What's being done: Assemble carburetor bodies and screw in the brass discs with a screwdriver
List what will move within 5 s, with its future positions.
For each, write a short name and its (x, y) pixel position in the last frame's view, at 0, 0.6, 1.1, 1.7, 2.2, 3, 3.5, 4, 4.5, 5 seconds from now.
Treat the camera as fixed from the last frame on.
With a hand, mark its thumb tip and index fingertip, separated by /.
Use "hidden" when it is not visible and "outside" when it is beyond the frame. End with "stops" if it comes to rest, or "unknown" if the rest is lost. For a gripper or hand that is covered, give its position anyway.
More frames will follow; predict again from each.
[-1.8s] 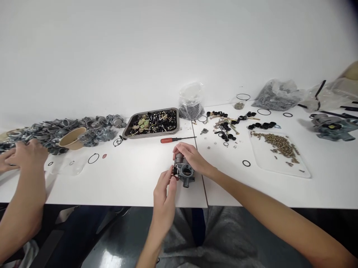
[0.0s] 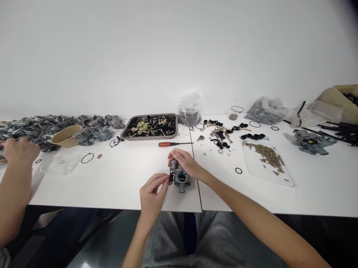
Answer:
red-handled screwdriver: (171, 144) (171, 144) (171, 144) (172, 145) (242, 145) (272, 171) (220, 136) (170, 137) (164, 138) (162, 138)
brass disc: hidden hidden (210, 178) (212, 176) (215, 172) (210, 173) stops
left hand: (168, 180)/(171, 178) (169, 184)/(172, 179) (164, 183)/(165, 175) (171, 148)/(171, 146) (245, 145)/(234, 141) (281, 172)/(272, 169) (225, 136)/(215, 131) (169, 137)/(168, 134) (163, 137)/(163, 136) (161, 136)/(162, 136)
right hand: (172, 151)/(169, 160) (172, 151)/(169, 160) (178, 146)/(173, 150) (208, 176)/(210, 175) (211, 174)/(211, 172) (209, 172)/(207, 170) (213, 174)/(210, 171) (268, 167)/(267, 167) (266, 157)/(263, 161) (216, 117)/(218, 115)

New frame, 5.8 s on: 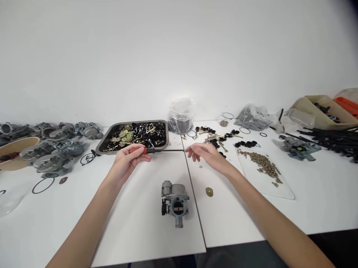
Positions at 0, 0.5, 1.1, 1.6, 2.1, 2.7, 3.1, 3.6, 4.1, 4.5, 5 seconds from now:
red-handled screwdriver: (147, 150) (150, 152) (151, 153) (151, 153) (152, 155) (152, 155) (150, 155) (140, 151) (138, 151) (139, 151) (137, 150)
brass disc: (209, 191) (209, 191) (209, 191) (209, 191) (209, 191) (209, 191) (209, 191) (209, 190) (208, 188) (203, 184) (186, 187)
left hand: (145, 149)/(145, 147) (149, 151)/(148, 149) (149, 151)/(149, 150) (149, 151)/(149, 150) (153, 153)/(151, 153) (154, 152)/(149, 151) (150, 150)/(148, 151) (139, 145)/(139, 148) (137, 144)/(138, 148) (139, 145)/(138, 148) (134, 143)/(135, 146)
right hand: (191, 147)/(186, 154) (183, 157)/(182, 160) (184, 157)/(183, 161) (184, 158)/(184, 160) (185, 161)/(184, 164) (183, 169)/(182, 174) (182, 172)/(182, 167) (206, 192)/(208, 189) (207, 189)/(214, 191) (203, 183)/(199, 184) (185, 184)/(177, 189)

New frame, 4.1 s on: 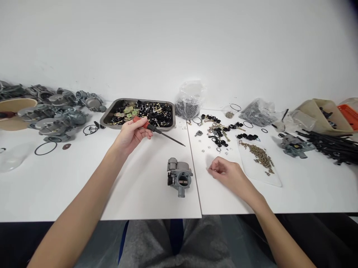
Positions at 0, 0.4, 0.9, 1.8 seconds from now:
brass disc: (210, 169) (208, 164) (194, 164) (185, 180)
right hand: (209, 169)/(215, 172) (209, 162)/(204, 164) (196, 160)/(186, 164) (180, 178)/(177, 172)

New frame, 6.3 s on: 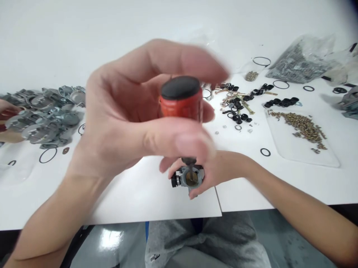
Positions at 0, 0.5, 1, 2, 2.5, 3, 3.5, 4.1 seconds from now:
gray carburetor body: (189, 177) (189, 177) (191, 189) stops

